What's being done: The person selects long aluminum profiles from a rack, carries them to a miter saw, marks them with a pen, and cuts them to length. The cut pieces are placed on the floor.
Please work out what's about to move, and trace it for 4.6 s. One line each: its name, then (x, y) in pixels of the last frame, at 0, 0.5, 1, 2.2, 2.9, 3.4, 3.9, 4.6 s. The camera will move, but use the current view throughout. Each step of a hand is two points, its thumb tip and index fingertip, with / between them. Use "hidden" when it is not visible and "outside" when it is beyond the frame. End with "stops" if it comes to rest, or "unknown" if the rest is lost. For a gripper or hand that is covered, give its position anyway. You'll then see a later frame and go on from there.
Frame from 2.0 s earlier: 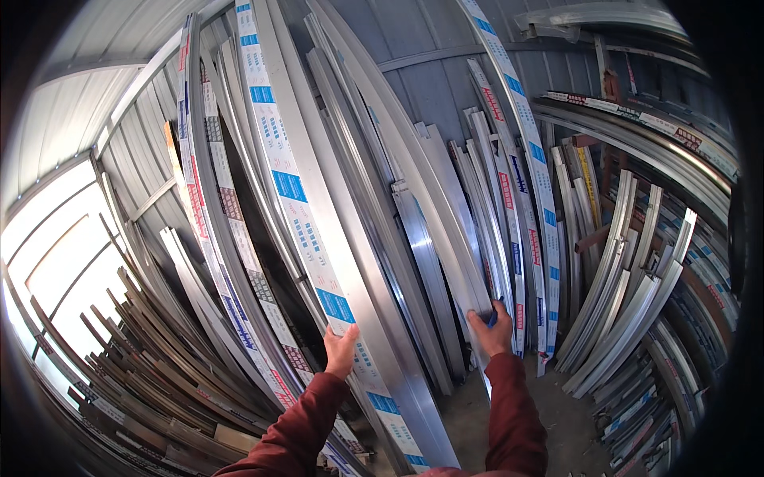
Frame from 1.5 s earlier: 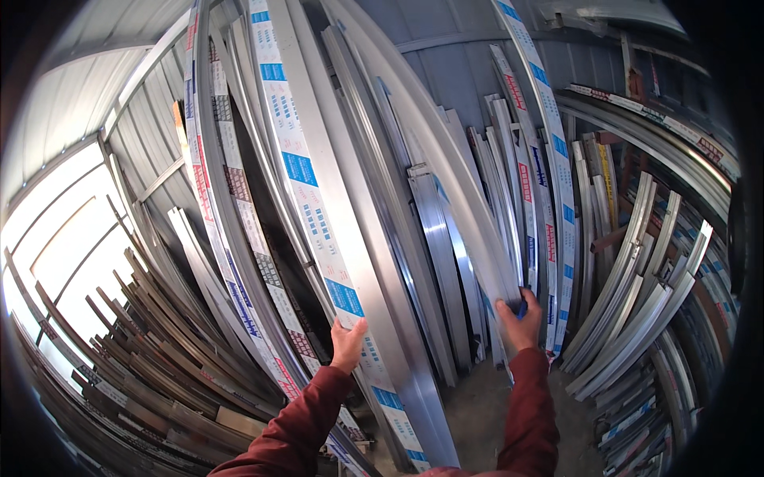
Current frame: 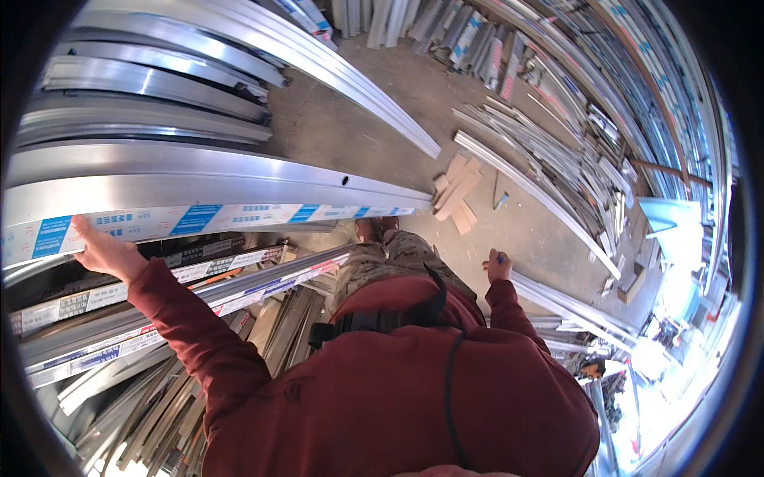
blue pen: (500, 258) (521, 239) hidden (406, 23) (236, 14) (202, 33) (197, 33) (217, 24)
wide aluminum profile with blue labels and a hole: (179, 200) (229, 194) hidden hidden hidden hidden hidden hidden
left hand: (78, 216)/(73, 219) (136, 211)/(111, 242) (311, 164)/(276, 176) (151, 10)/(126, 46) (107, 126)/(87, 185) (107, 113)/(65, 162) (70, 107)/(51, 143) (55, 124)/(44, 157)
right hand: (491, 250)/(489, 255) (516, 232)/(520, 230) (572, 176)/(568, 172) (410, 30)/(408, 28) (237, 17)/(249, 13) (207, 37)/(218, 39) (198, 38)/(212, 35) (218, 29)/(230, 24)

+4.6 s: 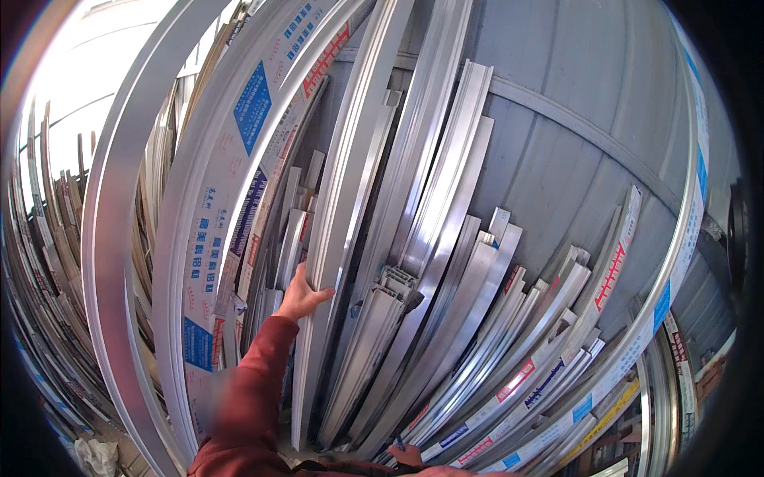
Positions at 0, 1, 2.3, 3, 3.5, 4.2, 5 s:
blue pen: (399, 444) (423, 327) hidden (431, 329) (345, 340) (400, 370) (376, 368)
narrow grooved aluminum profile: (338, 209) (314, 227) (314, 227) (314, 227) hidden hidden hidden
long aluminum profile with blue-labeled edge: (403, 167) (403, 167) (415, 139) (370, 173) (358, 259) (445, 302) (431, 294)
long ribbed silver aluminum profile: hidden hidden (442, 132) (442, 132) (442, 132) (411, 218) (381, 238)
left hand: (331, 293)/(310, 264) (373, 269)/(355, 246) (397, 203)/(387, 194) (353, 230)/(350, 222) (343, 210)/(367, 220) (396, 256)/(384, 245) (380, 247)/(365, 221)
right hand: (390, 448)/(395, 455) (402, 327)/(426, 313) (392, 323)/(401, 320) (402, 320)/(426, 311) (325, 340)/(338, 334) (378, 359)/(380, 361) (365, 363)/(371, 369)

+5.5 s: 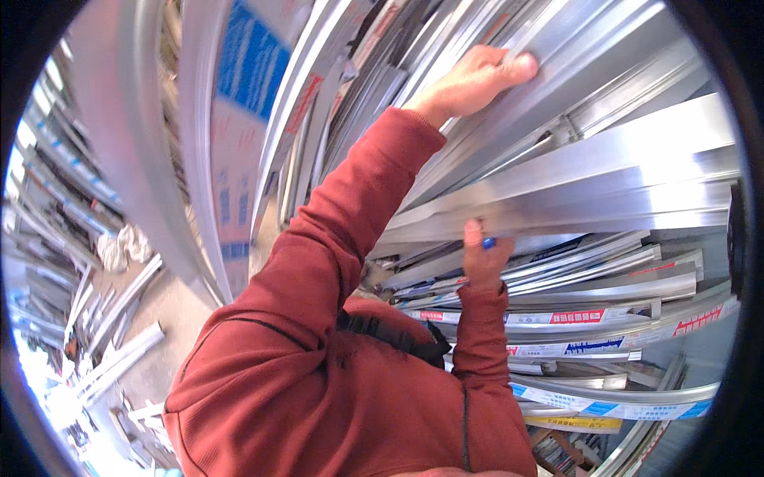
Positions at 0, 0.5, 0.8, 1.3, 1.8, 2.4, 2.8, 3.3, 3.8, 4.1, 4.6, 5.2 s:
blue pen: (488, 242) (539, 286) (514, 305) (209, 418) (113, 402) (65, 318) (73, 317) (155, 431) (221, 401) (206, 360) (214, 321) (223, 293)
long aluminum profile with blue-labeled edge: (573, 188) (555, 155) (558, 136) (345, 89) (195, 115) (235, 130) (322, 144) (471, 265) (556, 231) (525, 154) (479, 127) (396, 201)
long ribbed silver aluminum profile: (549, 83) (499, 102) (365, 184) (143, 437) (143, 464) (91, 433) (63, 347) (88, 252) (162, 165) (207, 90) (235, 129) (403, 164)
left hand: (533, 65)/(528, 79) (378, 96)/(470, 113) (116, 449)/(172, 396) unknown
right hand: (469, 220)/(472, 221) (503, 265)/(512, 233) (491, 282)/(453, 254) (188, 411)/(202, 385) (114, 405)/(117, 381) (83, 322)/(62, 290) (73, 315)/(70, 268) (131, 412)/(149, 376) (198, 382)/(216, 364) (187, 349)/(206, 341) (194, 310)/(210, 308) (208, 289)/(220, 290)

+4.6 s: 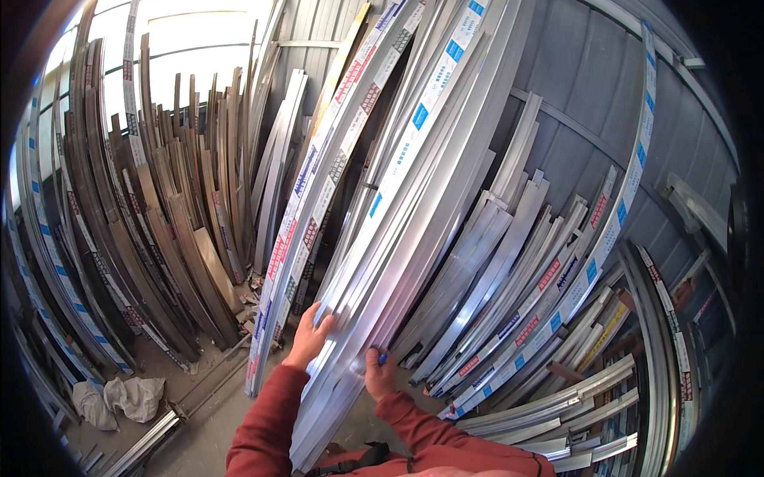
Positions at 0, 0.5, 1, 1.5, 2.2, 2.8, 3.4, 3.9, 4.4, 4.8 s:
blue pen: (382, 357) (339, 376) (344, 378) (348, 380) (262, 456) outside hidden hidden hidden hidden
long aluminum profile with blue-labeled edge: (439, 233) (399, 310) (399, 310) (399, 310) hidden hidden hidden hidden hidden hidden
long ribbed silver aluminum profile: (382, 221) (378, 296) (378, 296) (378, 296) (378, 296) hidden hidden hidden hidden hidden
left hand: (327, 321)/(316, 308) (316, 417)/(293, 392) (297, 440)/(273, 423) outside outside unknown
right hand: (365, 351)/(364, 358) (327, 373)/(328, 381) (346, 368)/(346, 379) (336, 383)/(344, 384) (264, 466)/(275, 455) outside unknown

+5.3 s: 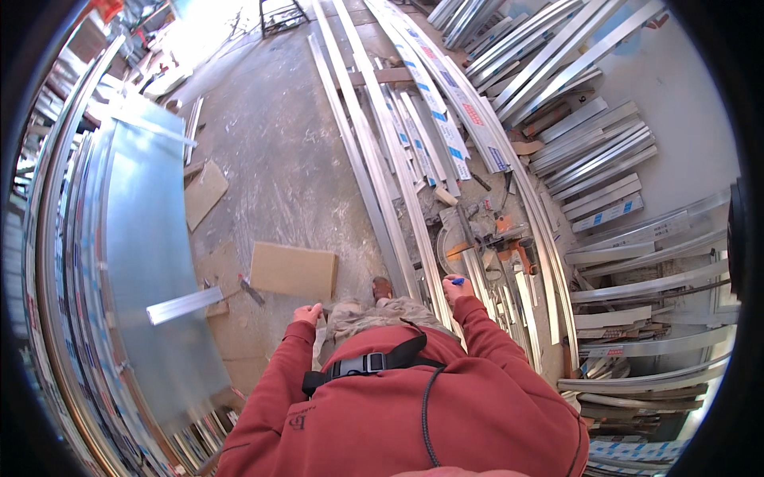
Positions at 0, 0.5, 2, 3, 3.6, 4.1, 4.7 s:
blue pen: (456, 281) (447, 302) (482, 313) (459, 333) (304, 355) (320, 363) (321, 364)
left hand: (319, 307)/(318, 314) (330, 227)/(320, 230) (408, 223)/(407, 220) (407, 219)/(405, 217) (399, 172)/(392, 180) (403, 144)/(398, 153) (402, 143)/(398, 150)
right hand: (445, 282)/(443, 283) (443, 299)/(439, 299) (483, 304)/(482, 301) (464, 323)/(464, 320) (315, 353)/(314, 354) (329, 359)/(330, 360) (329, 359)/(331, 360)

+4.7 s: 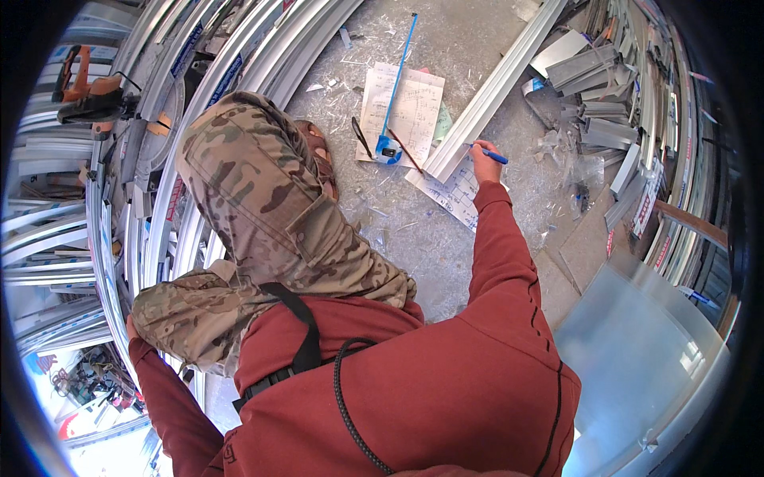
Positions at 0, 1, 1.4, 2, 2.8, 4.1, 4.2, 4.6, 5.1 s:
blue pen: (492, 155) (492, 154) (494, 152) (463, 191) hidden hidden hidden hidden hidden
medium-length grooved aluminum profile: outside outside outside outside outside outside outside (324, 3) outside
left hand: (130, 310)/(143, 304) (130, 313)/(143, 307) (128, 314)/(142, 307) (132, 322)/(146, 314) (173, 132)/(160, 119) (154, 233)/(129, 200) (155, 232)/(129, 199) (157, 205)/(138, 163) (219, 62)/(208, 19)
right hand: (474, 146)/(473, 143) (475, 145)/(475, 143) (478, 143)/(477, 142) (467, 186)/(472, 170) (394, 81)/(390, 71) (210, 11)/(217, 24) (223, 4)/(230, 16) outside outside

